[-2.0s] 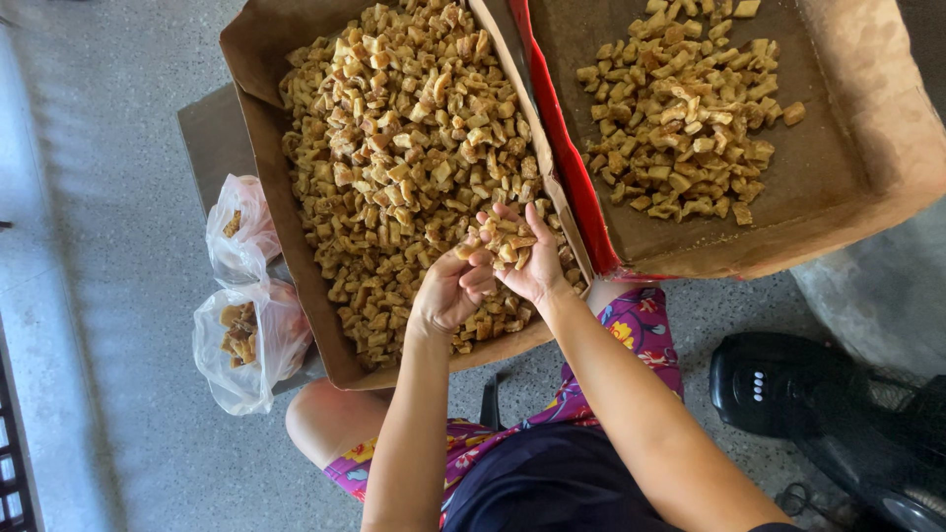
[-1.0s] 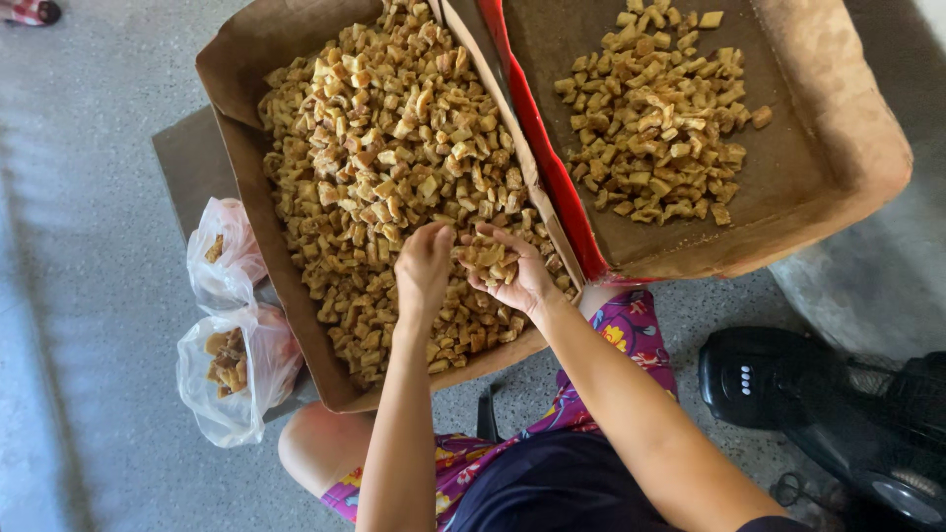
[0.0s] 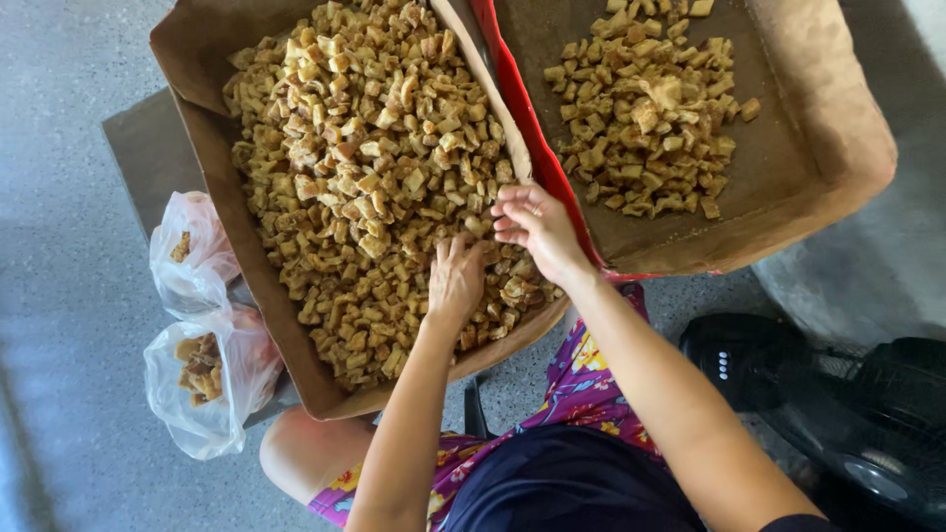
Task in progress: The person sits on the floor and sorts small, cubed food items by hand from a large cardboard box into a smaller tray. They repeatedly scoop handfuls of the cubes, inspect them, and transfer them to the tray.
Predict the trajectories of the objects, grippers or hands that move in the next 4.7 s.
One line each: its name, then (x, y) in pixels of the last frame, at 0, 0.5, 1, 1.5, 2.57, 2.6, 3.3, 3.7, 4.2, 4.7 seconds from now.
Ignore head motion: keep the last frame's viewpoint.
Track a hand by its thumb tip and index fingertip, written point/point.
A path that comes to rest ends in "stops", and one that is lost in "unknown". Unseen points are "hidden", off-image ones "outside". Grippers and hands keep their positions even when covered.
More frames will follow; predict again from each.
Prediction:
handful of golden food cubes: hidden (464, 251) (466, 264) (487, 246) (457, 271) (458, 272) (471, 250) stops
left hand: (478, 262)/(482, 245) (451, 256)/(467, 247) (449, 250)/(464, 249) (467, 251)/(471, 239) (436, 260)/(450, 250) (437, 260)/(450, 250) (435, 255)/(446, 241) (460, 246)/(456, 244) (467, 248)/(458, 248) (442, 246)/(462, 253)
right hand: (509, 208)/(504, 199) (483, 239)/(467, 238) (467, 256)/(459, 250) (497, 217)/(477, 222) (467, 249)/(452, 245) (464, 256)/(451, 250) (485, 225)/(470, 233) (482, 230)/(464, 233) (471, 240)/(463, 244) (488, 221)/(470, 233)

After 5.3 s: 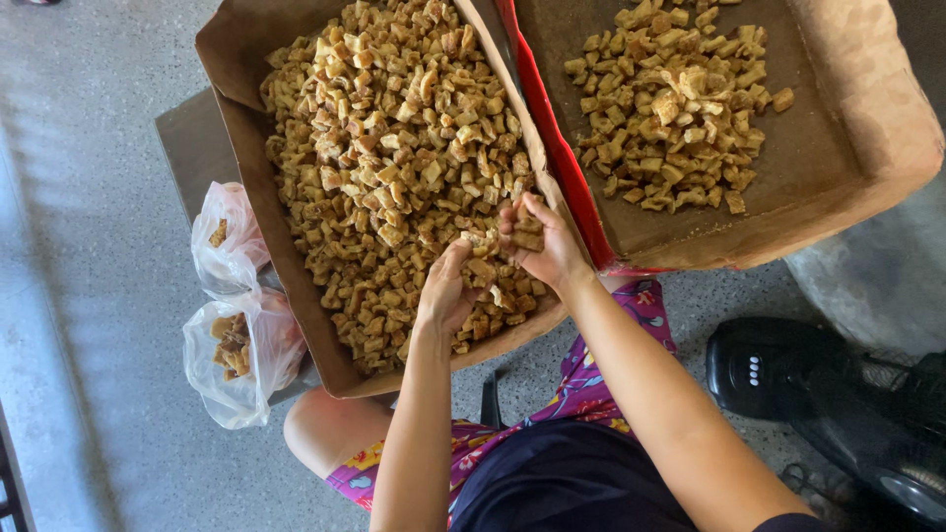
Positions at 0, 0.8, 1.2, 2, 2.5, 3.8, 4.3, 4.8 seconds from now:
handful of golden food cubes: (525, 229) (515, 234) (520, 231) (514, 236) (581, 162) hidden hidden hidden
left hand: (462, 240)/(478, 242) (437, 254)/(443, 238) (507, 266)/(498, 250) (503, 254)/(473, 218) (453, 287)/(451, 249) (475, 248)/(472, 237) (468, 250)/(466, 239) (435, 243)/(447, 233)
right hand: (528, 196)/(518, 206) (532, 192)/(490, 201) (537, 196)/(494, 196) (533, 193)/(491, 199) (590, 126)/(579, 124) (487, 239)/(471, 234) (486, 245)/(471, 234) (489, 251)/(470, 229)

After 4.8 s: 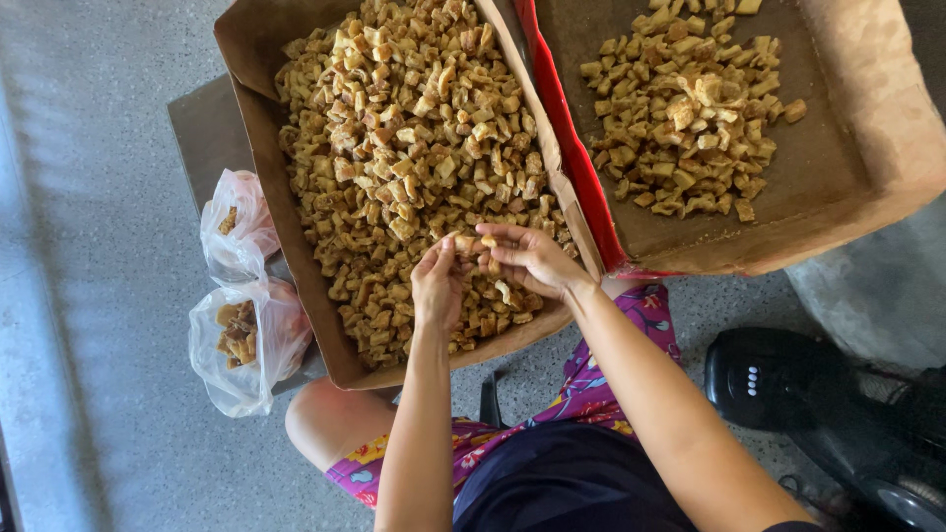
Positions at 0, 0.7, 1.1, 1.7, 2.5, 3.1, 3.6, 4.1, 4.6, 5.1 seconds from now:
handful of golden food cubes: hidden hidden hidden (529, 238) (514, 239) (507, 242) (488, 249) (511, 245) stops
left hand: (444, 240)/(456, 231) (455, 229)/(477, 245) (508, 236)/(509, 231) (454, 227)/(432, 186) (487, 203)/(491, 206) (441, 234)/(456, 217) (464, 237)/(463, 222) (497, 236)/(491, 216) (437, 235)/(456, 229) (493, 252)/(488, 233)
right hand: (497, 249)/(479, 228) (499, 248)/(484, 232) (517, 208)/(490, 223) (538, 208)/(521, 200) (542, 198)/(503, 199) (522, 208)/(498, 213) (491, 233)/(475, 236) (538, 203)/(486, 213) (544, 201)/(490, 206) (538, 202)/(493, 209)

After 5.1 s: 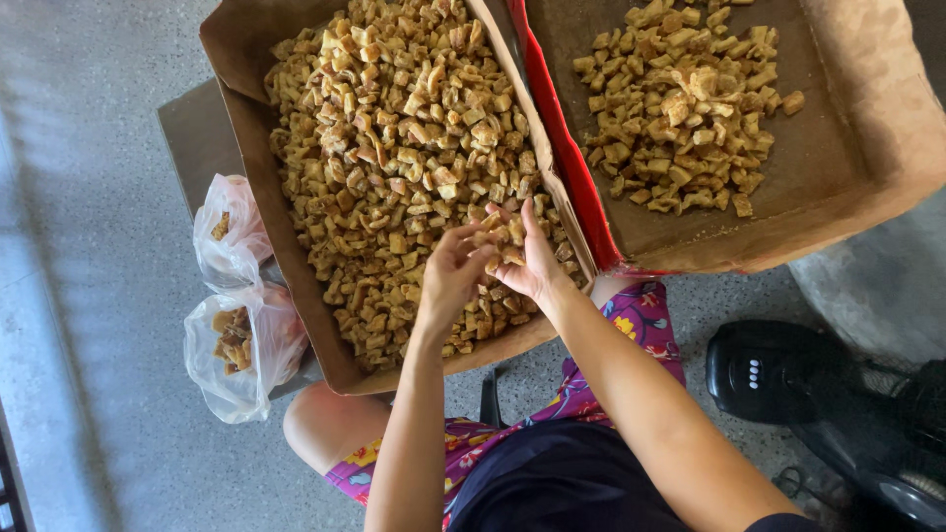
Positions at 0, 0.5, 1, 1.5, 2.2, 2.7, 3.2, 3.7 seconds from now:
handful of golden food cubes: (503, 239) (508, 239) (507, 240) (499, 251) (613, 111) hidden hidden hidden
left hand: (487, 251)/(481, 232) (486, 246)/(486, 218) (445, 233)/(472, 218) (430, 223)/(430, 214) (492, 303)/(455, 257) (505, 314)/(469, 283) (497, 239)/(489, 214) (482, 213)/(488, 189)
right hand: (532, 200)/(487, 207) (532, 202)/(488, 208) (537, 200)/(485, 205) (517, 209)/(485, 216) (658, 57)/(614, 76) (540, 170)/(532, 168) (525, 208)/(489, 218) (531, 201)/(500, 226)

